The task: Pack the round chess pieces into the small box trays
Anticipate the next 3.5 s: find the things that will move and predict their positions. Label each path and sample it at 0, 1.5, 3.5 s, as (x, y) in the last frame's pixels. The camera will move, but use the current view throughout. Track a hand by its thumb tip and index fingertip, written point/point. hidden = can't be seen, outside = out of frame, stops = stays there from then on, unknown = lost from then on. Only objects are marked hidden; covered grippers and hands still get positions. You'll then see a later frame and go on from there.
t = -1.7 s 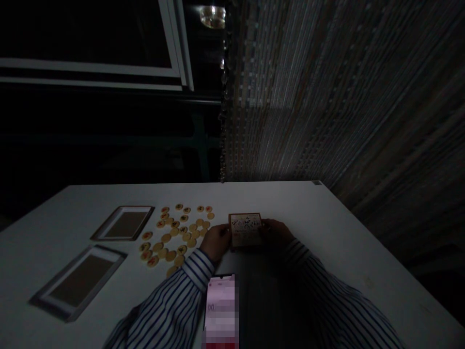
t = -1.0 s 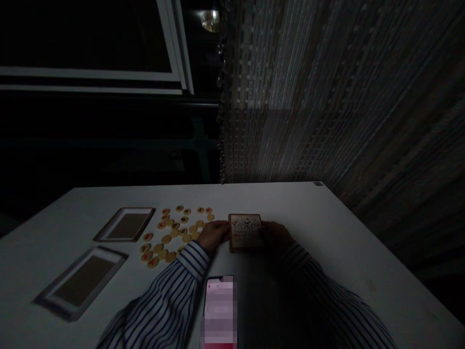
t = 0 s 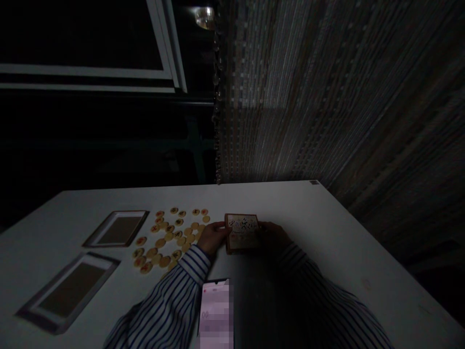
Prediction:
closed printed chess box: (242, 232) (241, 227) (244, 223)
right hand: (258, 229)/(254, 225) (257, 222)/(251, 224) (261, 218)/(259, 217)

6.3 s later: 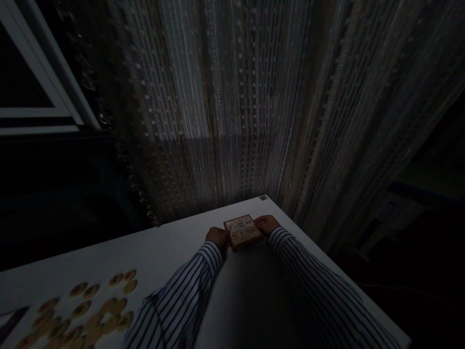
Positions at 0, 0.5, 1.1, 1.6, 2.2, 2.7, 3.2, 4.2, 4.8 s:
left hand: (228, 230)/(225, 230) (229, 232)/(228, 236) (242, 249)/(237, 231) (240, 250)/(235, 232) (240, 245)/(233, 227) stops
right hand: (253, 221)/(253, 220) (255, 222)/(253, 223) (248, 233)/(246, 223) (249, 233)/(246, 221) (246, 234)/(244, 221) (243, 230)/(240, 217) (245, 228)/(245, 214) (256, 244)/(249, 230) (257, 243)/(249, 230)

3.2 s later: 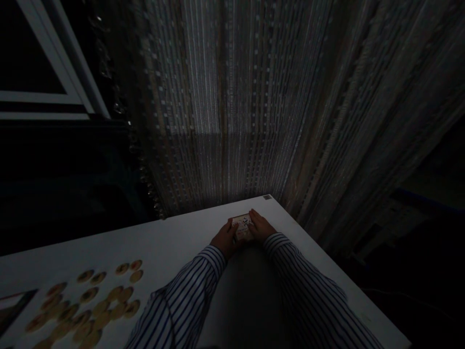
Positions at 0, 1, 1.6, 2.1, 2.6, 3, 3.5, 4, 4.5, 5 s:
right hand: (250, 226)/(249, 212) (260, 242)/(254, 228) (261, 242)/(254, 229) (261, 242)/(254, 229) (261, 243)/(254, 228) (263, 243)/(258, 227) (261, 242)/(258, 228) (248, 256)/(247, 233) (227, 279)/(222, 248) (189, 291)/(192, 255)

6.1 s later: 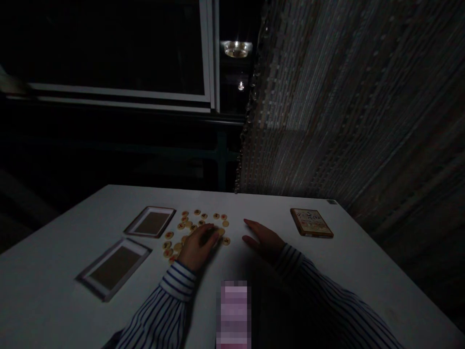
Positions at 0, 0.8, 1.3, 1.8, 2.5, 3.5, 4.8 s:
white box tray with brown bottom: (115, 268) (115, 268) (115, 268) (115, 268) (115, 268) (117, 266) (112, 253)
left hand: (218, 234)/(215, 226) (186, 252)/(184, 242) (161, 263)/(158, 252) (122, 279)/(116, 269) (94, 290)/(83, 286) (99, 293)/(90, 281) (90, 287)/(78, 280)
right hand: (245, 239)/(244, 221) (224, 242)/(221, 228) (204, 245)/(202, 235) (186, 250)/(184, 241) (158, 256)/(158, 253) (144, 245)/(152, 249) (143, 246)/(146, 249)

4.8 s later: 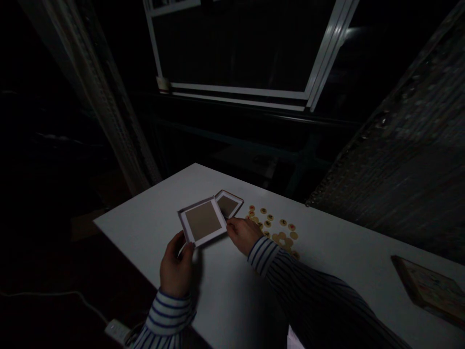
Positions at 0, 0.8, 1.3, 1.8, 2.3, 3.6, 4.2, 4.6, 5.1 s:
white box tray with brown bottom: (203, 221) (235, 222) (257, 223) (277, 226) (295, 230) (332, 252) (336, 260) (339, 265) (338, 268)
left hand: (193, 242)/(184, 232) (220, 240)/(213, 227) (241, 238)/(234, 224) (259, 238)/(252, 224) (275, 240)/(269, 224) (310, 259)/(303, 243) (313, 265)/(310, 252) (315, 274)/(310, 259) (314, 277)/(309, 263)
right hand: (229, 227)/(227, 230) (260, 236)/(256, 234) (282, 243)/(277, 238) (302, 251)/(297, 245) (322, 258)/(316, 250) (365, 289)/(356, 277) (369, 296)/(355, 284) (372, 302)/(360, 289) (370, 308)/(358, 294)

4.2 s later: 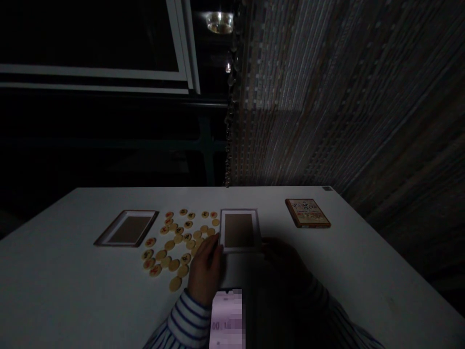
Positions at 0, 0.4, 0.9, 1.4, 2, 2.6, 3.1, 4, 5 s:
white box tray with brown bottom: (240, 230) (244, 232) (246, 236) (246, 240) (247, 242) stops
left hand: (221, 247)/(221, 234) (226, 253)/(225, 239) (228, 255)/(226, 242) (230, 257)/(230, 244) (230, 258)/(231, 246) (230, 259)/(232, 247) (232, 259)/(233, 246) (230, 259)/(231, 246) (207, 230)/(206, 221)
right hand: (263, 247)/(258, 241) (268, 249)/(263, 242) (269, 253)/(264, 245) (270, 256)/(265, 249) (270, 256)/(265, 250) (271, 257)/(266, 249) (272, 258)/(267, 248) (273, 257)/(270, 247) (275, 240)/(271, 238)

